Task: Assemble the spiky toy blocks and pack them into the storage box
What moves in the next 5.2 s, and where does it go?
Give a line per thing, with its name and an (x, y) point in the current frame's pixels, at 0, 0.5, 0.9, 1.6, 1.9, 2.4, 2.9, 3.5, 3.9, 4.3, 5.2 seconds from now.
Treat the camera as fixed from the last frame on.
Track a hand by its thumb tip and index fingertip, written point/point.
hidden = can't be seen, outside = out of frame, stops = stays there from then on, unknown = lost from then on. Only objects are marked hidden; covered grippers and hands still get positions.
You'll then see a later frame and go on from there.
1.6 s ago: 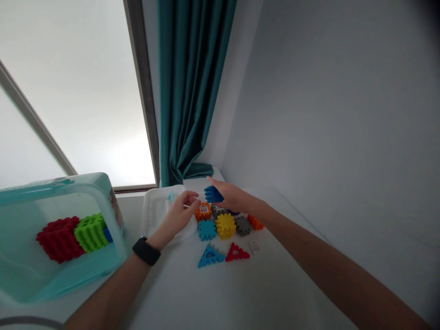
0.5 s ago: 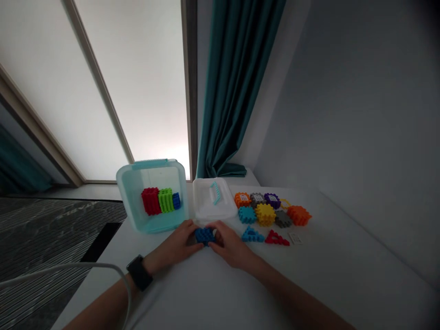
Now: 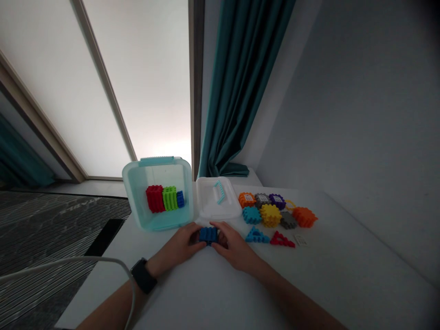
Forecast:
dark blue spiky block stack: (208, 236) (206, 236) (188, 236) (180, 238) (164, 225) (153, 184) stops
left hand: (206, 244)/(204, 241) (205, 244)/(199, 242) (187, 233)/(188, 236) (171, 249)/(175, 233) (150, 235)/(151, 220) (142, 216)/(139, 203) (141, 215)/(142, 203) (139, 215)/(140, 206) stops
right hand: (214, 245)/(207, 226) (213, 243)/(207, 222) (204, 243)/(188, 240) (184, 245)/(177, 233) (171, 231)/(163, 221) (158, 190)/(151, 180) (159, 188)/(153, 179) (150, 193)/(152, 182) (150, 195)/(152, 182) (155, 192)/(153, 181) (162, 174)/(155, 180)

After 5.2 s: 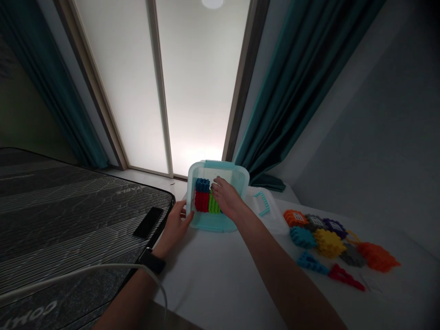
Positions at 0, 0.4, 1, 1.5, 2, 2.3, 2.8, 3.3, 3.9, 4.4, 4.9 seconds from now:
left hand: (192, 212)/(192, 202) (192, 212)/(192, 204) (192, 212)/(192, 203) (192, 212)/(192, 203) (188, 213)/(188, 201) (212, 221)/(216, 211) (274, 237)/(281, 232) (310, 244)/(310, 243) (281, 235)/(288, 237) (287, 224)/(303, 217) (294, 230)/(303, 210)
right hand: (217, 176)/(207, 180) (215, 175)/(209, 176) (205, 206)/(204, 193) (202, 206)/(201, 192) (214, 215)/(209, 202) (236, 225)/(229, 213) (308, 247)/(294, 237) (374, 274)/(356, 264) (378, 279)/(360, 268) (374, 279)/(357, 269) (378, 284)/(363, 275)

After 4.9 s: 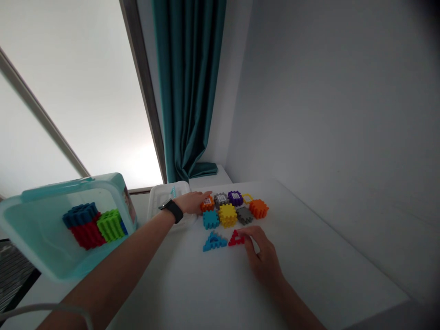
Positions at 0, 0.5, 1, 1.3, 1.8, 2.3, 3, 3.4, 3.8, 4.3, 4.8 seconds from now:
orange spiky block stack with white window: (208, 204) (207, 202) (207, 200) (204, 194) (191, 225) (162, 250) (159, 257) (160, 258) (160, 265) (150, 268) (143, 269)
left hand: (205, 215)/(211, 192) (205, 211)/(212, 191) (207, 209)/(210, 191) (204, 204)/(207, 183) (187, 240)/(196, 203) (159, 271)/(170, 227) (156, 281)/(159, 245) (153, 278)/(158, 244) (151, 272)/(158, 248) (149, 288)/(150, 249) (116, 283)/(133, 256)
right hand: (247, 239)/(238, 237) (248, 239)/(240, 237) (249, 238)/(241, 236) (249, 238)/(241, 235) (207, 227)/(208, 216) (160, 240)/(169, 224) (163, 274)/(157, 245) (165, 273)/(162, 241) (158, 273)/(163, 240) (148, 269)/(149, 255) (139, 271)/(145, 251)

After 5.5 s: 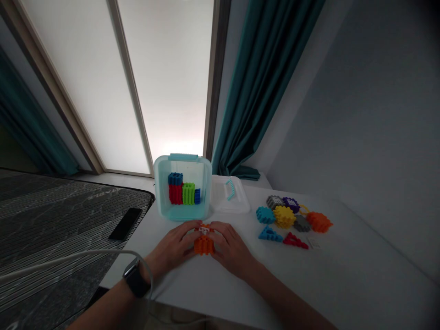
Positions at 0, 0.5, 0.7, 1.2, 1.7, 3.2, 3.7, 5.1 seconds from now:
orange spiky block stack with white window: (204, 240) (205, 243) (207, 244) (195, 224) (189, 225) (190, 179) stops
left hand: (199, 250)/(204, 236) (193, 250)/(202, 248) (194, 252)/(202, 250) (197, 229)/(195, 218) (192, 216)/(196, 219) (166, 203)/(162, 186) (167, 204)/(162, 188) (167, 204)/(162, 191)
right hand: (211, 246)/(203, 235) (214, 248)/(208, 247) (215, 252)/(210, 253) (202, 233)/(204, 210) (200, 228)/(186, 224) (195, 188)/(192, 172) (193, 187)/(188, 173) (192, 185)/(199, 171)

